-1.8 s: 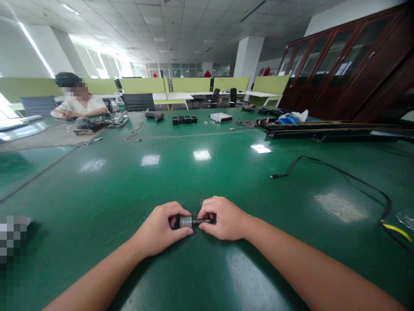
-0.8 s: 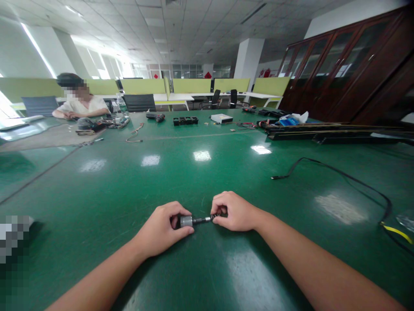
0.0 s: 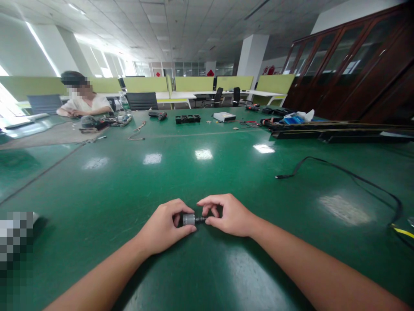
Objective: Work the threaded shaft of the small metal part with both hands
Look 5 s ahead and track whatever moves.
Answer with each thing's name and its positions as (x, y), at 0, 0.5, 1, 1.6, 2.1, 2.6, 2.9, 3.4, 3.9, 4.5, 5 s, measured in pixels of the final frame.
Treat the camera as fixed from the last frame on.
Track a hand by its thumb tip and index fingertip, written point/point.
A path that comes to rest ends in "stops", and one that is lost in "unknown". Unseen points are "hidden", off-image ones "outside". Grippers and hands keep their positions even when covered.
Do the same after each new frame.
small black coil spring: (202, 219) (203, 220) (204, 220) (206, 222) (207, 221) (205, 219) (208, 219) (212, 217) (220, 212) (201, 217) (201, 217)
right hand: (207, 222)/(196, 209) (203, 227)/(198, 222) (201, 228)/(197, 223) (203, 228)/(202, 225) (204, 228)/(204, 224) (205, 224)/(199, 220) (208, 225)/(204, 223) (211, 221)/(208, 220) (219, 217)/(215, 216) (207, 222)/(195, 208) (204, 224)/(198, 216)

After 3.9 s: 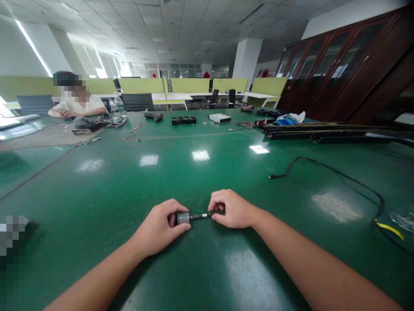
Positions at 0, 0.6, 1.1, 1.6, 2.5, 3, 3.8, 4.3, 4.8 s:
small black coil spring: (215, 213) (196, 218) (196, 218) (199, 220) (200, 220) (202, 219) (206, 218) (211, 217) (217, 214)
right hand: (214, 217)/(211, 216) (203, 223)/(191, 209) (200, 225)/(193, 217) (198, 228)/(193, 222) (200, 227)/(197, 223) (200, 225)/(199, 221) (203, 224)/(203, 221) (206, 223)/(207, 221) (215, 218)/(215, 217)

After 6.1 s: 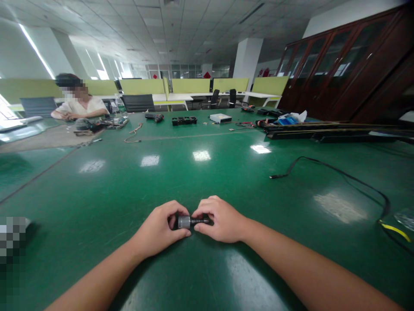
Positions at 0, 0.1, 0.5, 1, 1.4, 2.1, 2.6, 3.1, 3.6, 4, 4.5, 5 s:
small black coil spring: (198, 221) (198, 221) (198, 221) (199, 222) (201, 222) (203, 222) (205, 221) (209, 219) (215, 215) (214, 215) (197, 220) (197, 221)
right hand: (196, 229)/(192, 221) (195, 228)/(192, 222) (196, 229)/(193, 224) (197, 228)/(193, 224) (199, 228)/(196, 225) (201, 227)/(199, 225) (204, 226)/(203, 223) (209, 224)/(207, 222) (214, 220)/(211, 219) (215, 219)/(211, 219) (202, 228)/(191, 213) (199, 229)/(194, 221)

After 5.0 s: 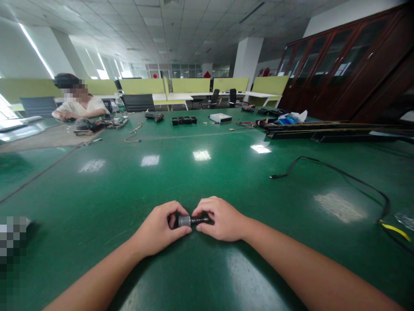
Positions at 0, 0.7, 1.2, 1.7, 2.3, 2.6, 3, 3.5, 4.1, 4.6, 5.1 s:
small black coil spring: (197, 220) (199, 220) (200, 221) (202, 221) (203, 221) (205, 220) (208, 219) (211, 216) (212, 214) (194, 220) (195, 219)
left hand: (189, 229)/(187, 221) (191, 228)/(188, 221) (190, 229)/(187, 220) (191, 229)/(188, 220) (191, 229)/(188, 220) (190, 229)/(187, 220) (190, 227)/(188, 220) (189, 225)/(184, 220) (188, 225)/(184, 221) (187, 226)/(185, 221) (187, 226)/(191, 209)
right hand: (199, 229)/(194, 221) (200, 227)/(195, 224) (200, 227)/(196, 223) (202, 226)/(198, 223) (203, 226)/(201, 223) (204, 225)/(203, 223) (207, 224)/(206, 222) (210, 220)/(208, 219) (212, 220)/(208, 218) (204, 225)/(191, 209) (203, 224)/(192, 208)

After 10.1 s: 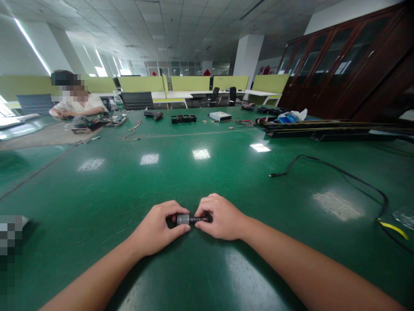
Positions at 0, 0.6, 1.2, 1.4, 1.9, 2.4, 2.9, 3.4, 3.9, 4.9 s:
small black coil spring: (201, 219) (201, 220) (203, 220) (204, 219) (205, 219) (207, 218) (210, 217) (216, 216) (215, 216) (195, 219)
right hand: (198, 225)/(198, 223) (199, 225)/(200, 222) (200, 225)/(201, 222) (201, 225)/(201, 222) (201, 225)/(202, 222) (203, 225)/(204, 222) (206, 224)/(208, 220) (213, 222)/(212, 220) (212, 221)/(211, 220) (201, 227)/(193, 216)

